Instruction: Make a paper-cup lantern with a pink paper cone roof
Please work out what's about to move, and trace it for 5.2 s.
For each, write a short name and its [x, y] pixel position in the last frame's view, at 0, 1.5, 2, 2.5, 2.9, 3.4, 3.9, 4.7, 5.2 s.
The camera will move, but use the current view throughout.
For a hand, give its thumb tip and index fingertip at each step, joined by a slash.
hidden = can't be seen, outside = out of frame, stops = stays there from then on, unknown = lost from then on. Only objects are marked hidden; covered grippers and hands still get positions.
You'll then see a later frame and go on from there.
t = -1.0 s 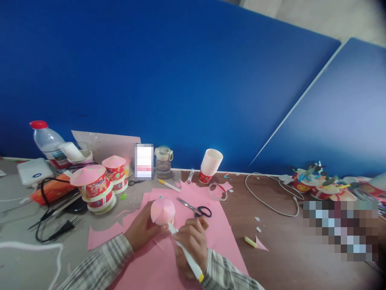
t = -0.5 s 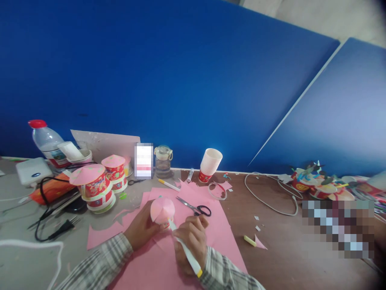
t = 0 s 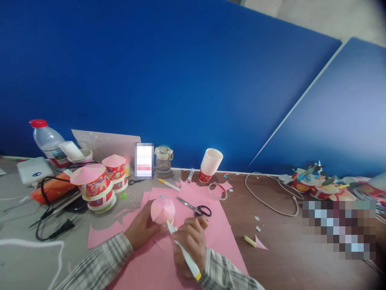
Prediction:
white marker with yellow end: [185, 253] [189, 239] [189, 227] [187, 230] [185, 234] [184, 234] [184, 235] [181, 238] [187, 241]
right hand: [174, 240]/[173, 239] [182, 240]/[178, 218] [180, 224]/[180, 210] [178, 227]/[179, 213] [176, 231]/[176, 216] [174, 232]/[175, 216] [174, 232]/[174, 218] [172, 235]/[171, 222] [176, 236]/[176, 223]

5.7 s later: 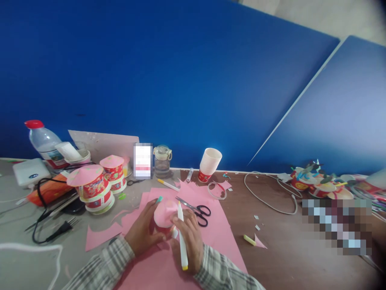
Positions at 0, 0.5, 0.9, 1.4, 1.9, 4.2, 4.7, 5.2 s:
white marker with yellow end: [182, 238] [181, 247] [185, 243] [180, 249] [182, 243] [171, 208] [180, 205] [166, 212]
left hand: [168, 234]/[164, 201] [169, 228]/[167, 203] [169, 227]/[167, 203] [168, 228]/[167, 203] [168, 226]/[167, 203] [164, 226]/[167, 202] [167, 225]/[167, 204] [164, 225]/[168, 204]
right hand: [173, 235]/[172, 221] [172, 239]/[170, 230] [176, 233]/[173, 226] [170, 243]/[169, 232] [173, 235]/[171, 230] [159, 218]/[157, 201] [165, 212]/[165, 194] [158, 215]/[153, 201]

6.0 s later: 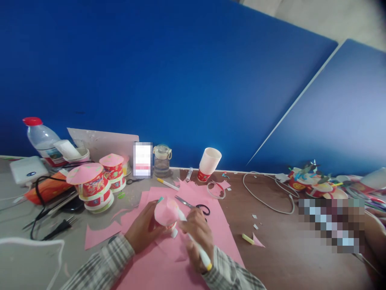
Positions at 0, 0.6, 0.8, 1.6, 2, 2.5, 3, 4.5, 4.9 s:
white marker with yellow end: [196, 243] [187, 245] [185, 243] [190, 246] [189, 244] [191, 243] [187, 241] stops
right hand: [189, 241]/[178, 227] [176, 231]/[174, 232] [175, 231]/[173, 230] [180, 232]/[177, 233] [179, 232]/[176, 233] [182, 230]/[178, 232] [176, 228]/[173, 229] stops

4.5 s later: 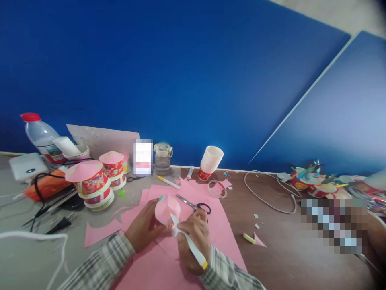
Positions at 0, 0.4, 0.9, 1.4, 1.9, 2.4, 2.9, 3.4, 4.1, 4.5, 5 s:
white marker with yellow end: [190, 243] [187, 242] [184, 241] [185, 244] [187, 252] [185, 251] [187, 253] [182, 253] [186, 255] [184, 254] [184, 252]
right hand: [179, 229]/[177, 231] [177, 230]/[174, 229] [173, 230]/[171, 230] [174, 233]/[171, 232] [174, 240]/[172, 239] [173, 237]/[171, 237] [176, 239]/[174, 239] [168, 241]/[169, 239] [175, 239]/[174, 241] [173, 240]/[173, 242] [172, 238]/[172, 239]

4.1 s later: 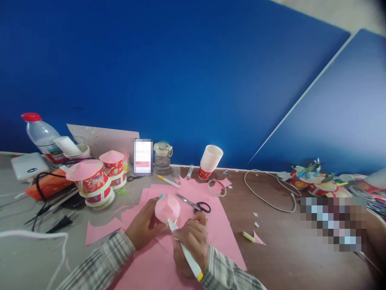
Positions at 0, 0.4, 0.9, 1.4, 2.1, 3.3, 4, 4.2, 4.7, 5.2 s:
white marker with yellow end: [186, 252] [184, 251] [183, 249] [181, 249] [187, 248] [189, 250] [200, 221] [198, 218] stops
right hand: [174, 237]/[174, 239] [172, 238]/[173, 239] [172, 236]/[172, 237] [170, 238]/[170, 238] [176, 233]/[176, 235] [176, 237]/[177, 237] [193, 215]/[189, 203] [192, 213]/[189, 202] stops

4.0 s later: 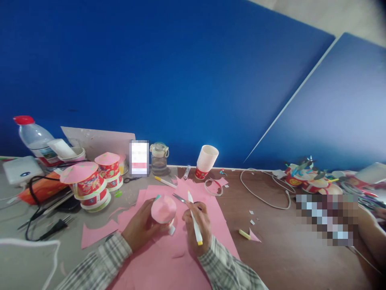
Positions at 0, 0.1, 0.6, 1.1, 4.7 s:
white marker with yellow end: [195, 221] [193, 217] [192, 215] [193, 216] [195, 187]
small teal marker cap: [157, 197] [157, 198] [154, 196] hidden [200, 182]
right hand: [189, 215]/[185, 204] [188, 213]/[185, 203] [185, 215]/[187, 200] [185, 215]/[186, 202] [168, 229]/[172, 226]

